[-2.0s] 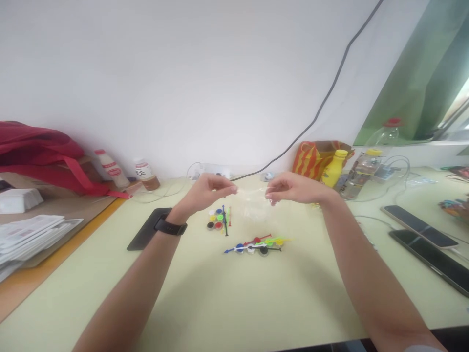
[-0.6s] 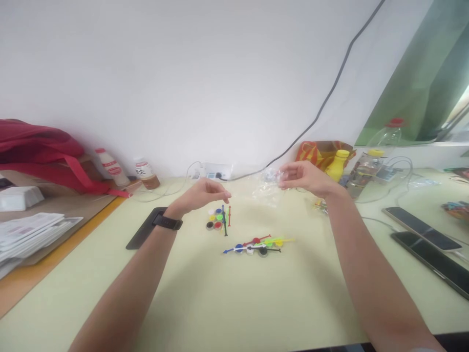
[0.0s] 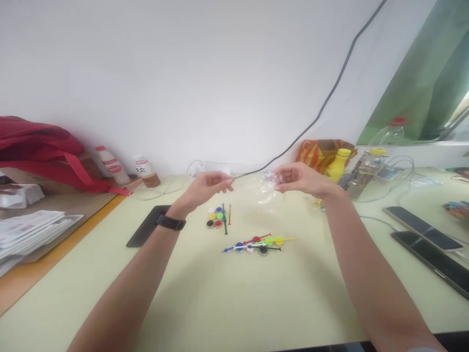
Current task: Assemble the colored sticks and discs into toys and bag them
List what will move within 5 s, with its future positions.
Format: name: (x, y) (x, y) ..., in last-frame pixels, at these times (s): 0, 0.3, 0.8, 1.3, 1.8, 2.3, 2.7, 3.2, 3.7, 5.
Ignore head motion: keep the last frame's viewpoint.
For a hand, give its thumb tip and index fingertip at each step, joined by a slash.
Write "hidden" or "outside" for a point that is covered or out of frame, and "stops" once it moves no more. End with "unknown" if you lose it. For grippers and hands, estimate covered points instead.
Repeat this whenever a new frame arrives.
clear plastic bag: (258, 193) (255, 194) (272, 201) (267, 199) (261, 197) (241, 182) (237, 183) (234, 183) (246, 208) (243, 206)
left hand: (233, 182)/(234, 186) (230, 182)/(230, 187) (264, 206)/(276, 198) (268, 220)/(284, 214) (251, 183)/(258, 171) (236, 172)/(239, 161) (245, 189)/(244, 186) (239, 186)/(242, 188) (236, 193)/(232, 201) (243, 220)/(264, 198)
right hand: (278, 191)/(270, 181) (278, 184)/(271, 178) (271, 183)/(262, 171) (259, 196)/(245, 183) (273, 167)/(249, 170) (266, 196)/(228, 180) (261, 204)/(235, 184) (270, 198)/(239, 186) (270, 188)/(253, 176) (268, 217)/(256, 206)

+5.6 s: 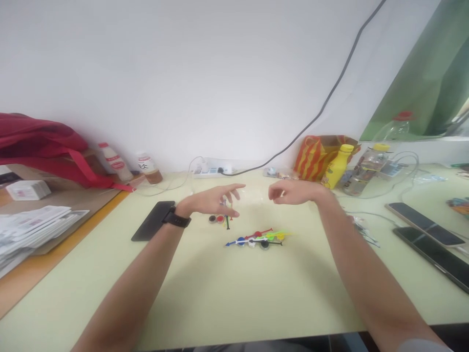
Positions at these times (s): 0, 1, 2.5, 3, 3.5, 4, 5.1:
red stick-and-disc toy: (258, 234) (258, 222) (232, 209) (231, 209) (233, 210) hidden hidden
yellow stick-and-disc toy: (281, 237) (281, 237) (281, 237) (279, 236) (278, 179) (272, 188) (258, 190)
left hand: (238, 216)/(249, 187) (235, 209)/(243, 188) (244, 202)/(254, 196) (243, 202)/(253, 196) (243, 203)/(254, 195) (246, 202)/(259, 196) (251, 202)/(262, 196)
right hand: (275, 206)/(271, 204) (270, 227)/(268, 226) (271, 195)/(271, 196) (281, 225)/(279, 223) (295, 178)/(295, 181) (285, 182)/(284, 181) (269, 178)/(269, 175)

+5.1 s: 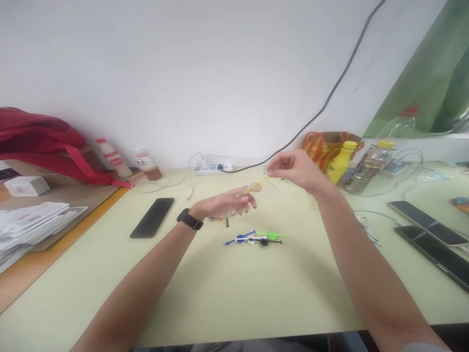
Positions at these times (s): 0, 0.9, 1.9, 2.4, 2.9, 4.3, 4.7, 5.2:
clear plastic bag: (253, 192) (252, 187) (245, 169) (241, 174) (243, 179) (256, 188) (253, 184) (239, 177)
yellow stick-and-disc toy: (256, 187) (249, 196) (235, 181) (234, 179) (235, 185) (250, 197) (242, 192) (236, 188)
blue stick-and-disc toy: (240, 238) (240, 238) (240, 238) (238, 231) (255, 173) (263, 206) (254, 193) (245, 187)
left hand: (250, 199)/(261, 193) (247, 184)/(260, 184) (242, 183)/(248, 177) (243, 186)/(244, 182) (245, 194)/(245, 187) (259, 209)/(260, 198) (253, 191)/(254, 187) (252, 195)/(247, 185)
right hand: (268, 175)/(268, 171) (265, 187)/(263, 187) (266, 200)/(263, 201) (249, 228)/(250, 228) (267, 167)/(266, 166) (264, 166)/(262, 169) (275, 161)/(274, 166) (284, 239)/(283, 235)

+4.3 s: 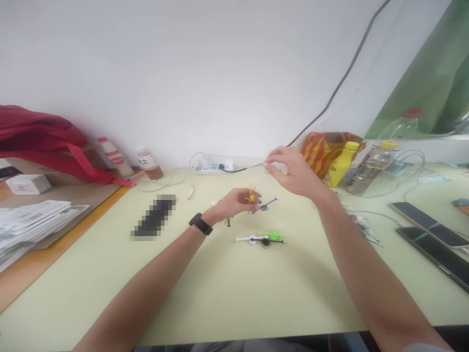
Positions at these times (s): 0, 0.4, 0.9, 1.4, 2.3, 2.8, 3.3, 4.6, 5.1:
clear plastic bag: (258, 188) (255, 184) (241, 177) (246, 181) (258, 188) (259, 189) (256, 186) (241, 176) (250, 185)
yellow stick-and-disc toy: (252, 197) (244, 192) (238, 188) (241, 189) (250, 199) (254, 197) (253, 194) (239, 186) (246, 195)
blue stick-and-disc toy: (265, 206) (255, 193) (247, 187) (249, 191) (259, 205) (262, 204) (259, 201) (250, 189) (258, 201)
green stick-and-disc toy: (274, 237) (274, 237) (274, 235) (276, 193) (270, 183) (262, 185) (265, 195) (246, 188) (252, 199)
black stick-and-disc toy: (266, 242) (266, 242) (266, 242) (266, 242) (266, 242) (266, 242) (266, 242) (266, 235) (272, 169)
left hand: (260, 209)/(261, 198) (255, 191)/(255, 187) (254, 195)/(248, 185) (255, 201)/(251, 194) (262, 215)/(262, 204) (263, 212)/(262, 203) (262, 208)/(260, 199) (255, 194)/(251, 194) (262, 207)/(256, 209)
right hand: (267, 166)/(264, 169) (277, 161)/(276, 166) (286, 240)/(285, 235) (283, 190)/(282, 193) (275, 172)/(269, 172) (274, 171)/(267, 171) (272, 169)/(273, 178) (282, 232)/(275, 235) (287, 167)/(283, 169)

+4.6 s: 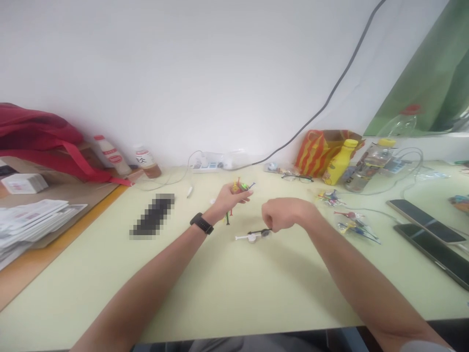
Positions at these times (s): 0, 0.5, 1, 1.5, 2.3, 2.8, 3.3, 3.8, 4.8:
clear plastic bag: (240, 174) (248, 183) (256, 186) (239, 173) (247, 187) (253, 191) (256, 219) (247, 236) (246, 241)
yellow stick-and-disc toy: (238, 185) (245, 193) (249, 198) (238, 183) (241, 195) (248, 197) (248, 229) (237, 241) (236, 245)
blue stick-and-disc toy: (249, 187) (257, 199) hidden hidden hidden hidden hidden (247, 252) (246, 252)
green stick-and-disc toy: (245, 186) (251, 197) (256, 201) (247, 183) (251, 193) (254, 200) (259, 223) (249, 238) (245, 244)
black stick-and-disc toy: (265, 233) (270, 167) (271, 181) (252, 183) hidden hidden (268, 223) (257, 239) (253, 246)
white stick-and-disc toy: (251, 238) (251, 238) (251, 238) (251, 238) (249, 189) hidden hidden hidden hidden
left hand: (254, 192)/(249, 192) (261, 205)/(254, 207) (265, 209)/(255, 210) (253, 189)/(252, 186) (257, 203)/(251, 200) (265, 209)/(260, 202) (268, 211)/(267, 208) (249, 212)/(253, 213) (246, 211)/(251, 216)
right hand: (281, 230)/(274, 233) (285, 165)/(281, 167) (277, 171)/(271, 168) (272, 199)/(274, 203) (253, 178)/(247, 176) (266, 175)/(265, 174) (276, 161)/(274, 167) (258, 222)/(256, 216) (261, 221)/(262, 226)

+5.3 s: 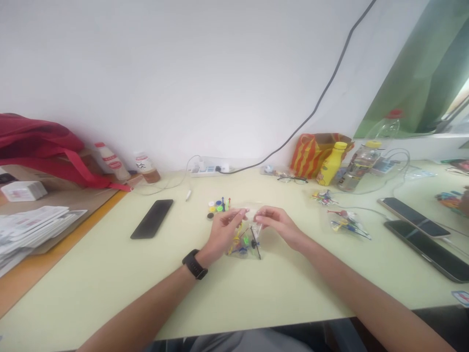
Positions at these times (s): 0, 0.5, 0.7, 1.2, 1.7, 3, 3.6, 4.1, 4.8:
clear plastic bag: (245, 238) (253, 242) (252, 240) (252, 239) (252, 236) (252, 234) (252, 234) (252, 238) (254, 248)
yellow stick-and-disc toy: (235, 243) (242, 249) (243, 248) (243, 244) (243, 242) (243, 239) (242, 238) (242, 241) (245, 250)
blue stick-and-disc toy: (244, 251) (252, 258) (251, 257) (251, 255) (251, 252) (252, 248) (250, 246) (250, 250) (252, 259)
green stick-and-disc toy: (246, 242) (253, 246) (253, 245) (254, 243) (254, 241) (253, 237) (252, 236) (253, 239) (256, 248)
black stick-and-disc toy: (255, 243) (263, 248) (263, 247) (262, 244) (262, 241) (262, 238) (261, 237) (261, 241) (266, 250)
left hand: (247, 213)/(250, 218) (241, 210)/(244, 212) (244, 212)/(246, 211) (237, 212)/(240, 211) (241, 214)/(240, 209) (240, 215)/(242, 213) (245, 217)/(246, 209) (247, 221)/(249, 222) (252, 224)/(252, 227)
right hand: (256, 221)/(257, 223) (253, 225)/(255, 227) (259, 212)/(259, 218) (266, 211)/(261, 210) (262, 213)/(261, 211) (262, 213)/(262, 213) (259, 217)/(258, 219) (262, 218)/(259, 223) (259, 229)/(259, 230)

